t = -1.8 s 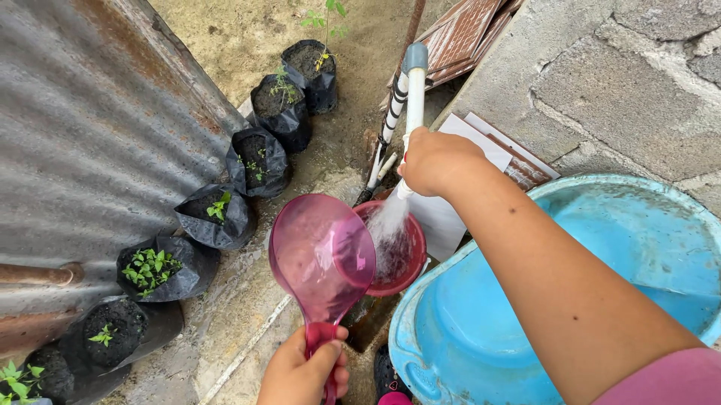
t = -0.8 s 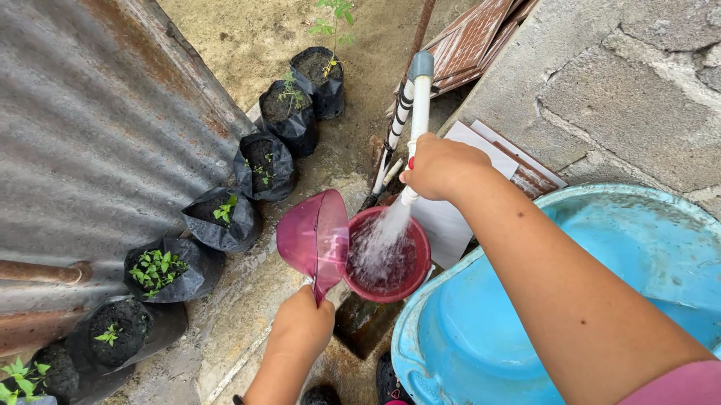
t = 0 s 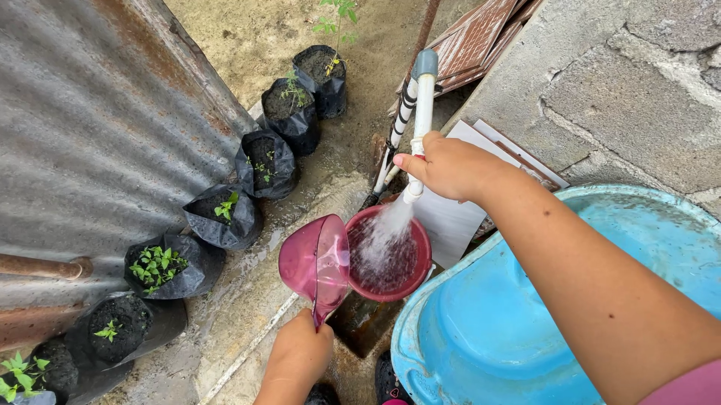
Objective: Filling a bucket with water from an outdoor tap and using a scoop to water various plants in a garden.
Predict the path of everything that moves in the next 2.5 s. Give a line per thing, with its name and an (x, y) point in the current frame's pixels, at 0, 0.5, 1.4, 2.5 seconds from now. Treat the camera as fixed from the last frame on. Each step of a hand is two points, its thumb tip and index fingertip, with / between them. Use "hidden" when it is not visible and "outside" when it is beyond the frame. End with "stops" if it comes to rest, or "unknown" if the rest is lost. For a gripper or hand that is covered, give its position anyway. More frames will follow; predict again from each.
translucent pink water scoop: (318, 266) (321, 270) (317, 278) (294, 300)
red tap valve handle: (418, 159) (419, 159) (420, 161) (447, 167)
left hand: (324, 326)/(311, 324) (327, 330)/(315, 327) (325, 339)/(318, 340) (310, 361)/(312, 357)
right hand: (398, 161)/(433, 162) (397, 162)/(432, 160) (402, 172)/(432, 161) (452, 167)/(432, 191)

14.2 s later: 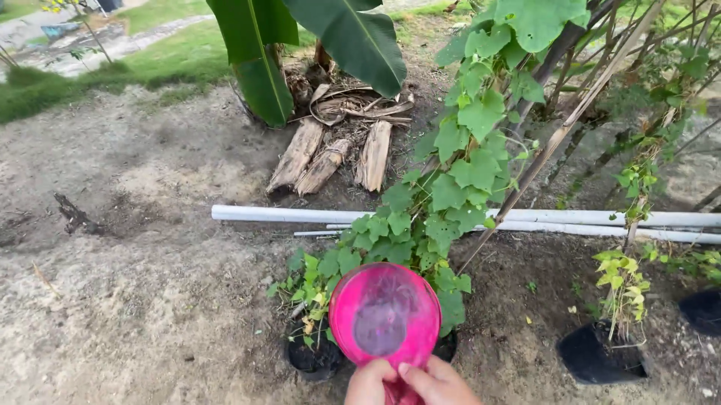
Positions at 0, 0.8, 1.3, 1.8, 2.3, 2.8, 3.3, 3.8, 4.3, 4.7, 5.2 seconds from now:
translucent pink water scoop: (385, 321) (293, 287) (281, 264) (252, 270) (238, 284) (245, 273) (292, 267) (355, 264) (395, 244) (421, 238) (433, 256)
right hand: (407, 367)/(400, 361) (309, 228)/(301, 229) (381, 162)/(372, 171) (265, 240)/(262, 245) (291, 170)/(279, 174) (256, 251)/(250, 256) (474, 20)/(458, 30) (369, 256)/(359, 257) outside (448, 230)/(433, 232) outside

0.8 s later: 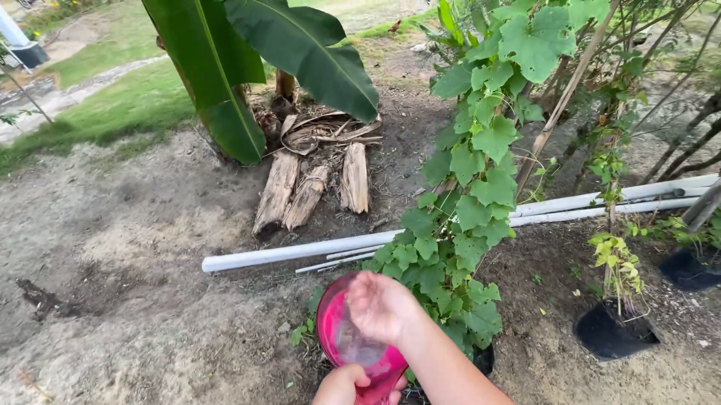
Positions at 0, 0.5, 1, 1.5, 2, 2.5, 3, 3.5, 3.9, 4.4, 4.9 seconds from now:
translucent pink water scoop: (358, 337) (348, 318) (323, 332) (316, 349) (315, 336) (356, 318) (411, 301) (451, 275) (477, 266) (485, 279) (492, 268)
left hand: (366, 377)/(387, 363) (346, 361)/(366, 346) (327, 379)/(353, 367) (313, 394)/(339, 380) (322, 380)/(346, 369) (349, 361)/(369, 346) (405, 349)/(428, 352) (448, 308)/(466, 301) (482, 309)/(499, 307) (484, 315)/(502, 308) (498, 311)/(516, 307)
right hand: (368, 276)/(363, 280) (434, 203)/(431, 214) (328, 297)/(323, 302) (349, 225)/(335, 230) (318, 310)/(311, 316) (534, 81)/(506, 84) (425, 291)/(415, 293) outside (508, 256)/(493, 259) outside (498, 238)/(480, 241)

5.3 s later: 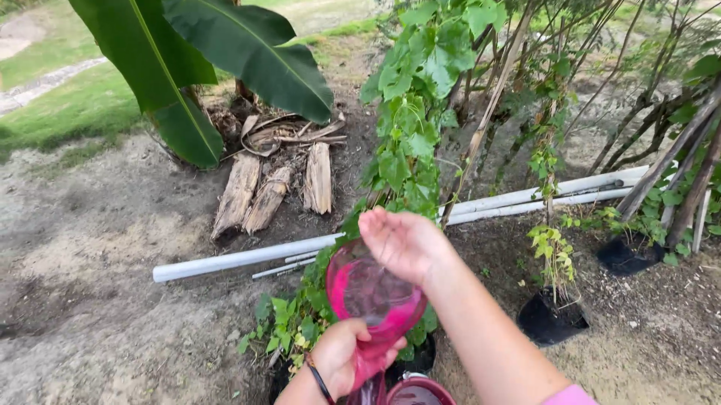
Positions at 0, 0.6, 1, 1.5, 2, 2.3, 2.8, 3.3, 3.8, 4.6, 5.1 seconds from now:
translucent pink water scoop: (374, 298) (304, 322) (261, 354) (209, 377) (253, 354) (253, 352) (336, 334) (400, 338) (385, 320) (369, 327) (339, 323)
left hand: (371, 336)/(391, 327) (307, 362)/(330, 353) (262, 391)/(287, 381) outside/(234, 403) (248, 401)/(274, 387) (250, 393)/(275, 381) (329, 374)/(352, 369) (396, 379)/(418, 375) (384, 351)/(401, 340) (373, 359)/(393, 348) (340, 361)/(358, 351)
right hand: (387, 215)/(377, 212) (313, 285)/(303, 289) (247, 298)/(233, 305) (243, 295)/(235, 289) (234, 337)/(222, 347) (311, 271)/(303, 282) (409, 257)/(402, 254) (389, 302)/(375, 306) (444, 214)/(422, 215) (366, 276)/(366, 283) (422, 224)/(405, 226)

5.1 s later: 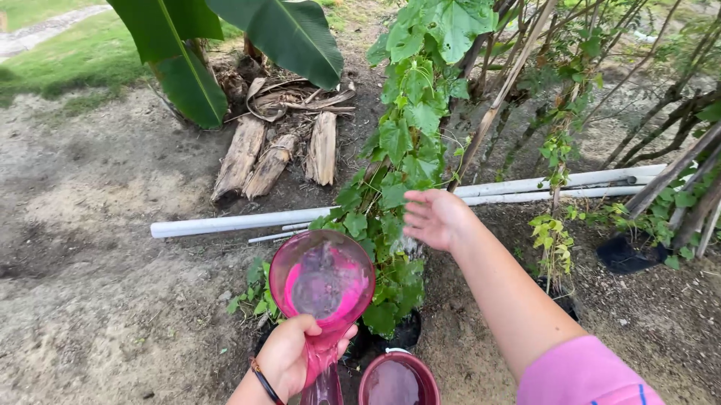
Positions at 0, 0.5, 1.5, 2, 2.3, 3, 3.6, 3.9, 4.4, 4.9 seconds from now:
translucent pink water scoop: (322, 290) (344, 288) (218, 344) (148, 375) (38, 378) (67, 301) (99, 270) (51, 280) (51, 271) (41, 272)
left hand: (319, 328)/(339, 319) (343, 328)/(362, 321) (221, 387)/(250, 368) outside outside (53, 345)/(92, 328) (88, 299)/(118, 291) (40, 310)/(77, 299) (35, 306)/(72, 296) (38, 302)/(74, 289)
right hand: (419, 197)/(401, 198) (333, 270)/(327, 275) (222, 270)/(208, 282) (162, 321)/(159, 328) (197, 284)/(187, 294) (82, 233)/(64, 245) (148, 194)/(136, 200) (198, 195)/(192, 205) (92, 194)/(87, 197) (45, 233)/(32, 237)

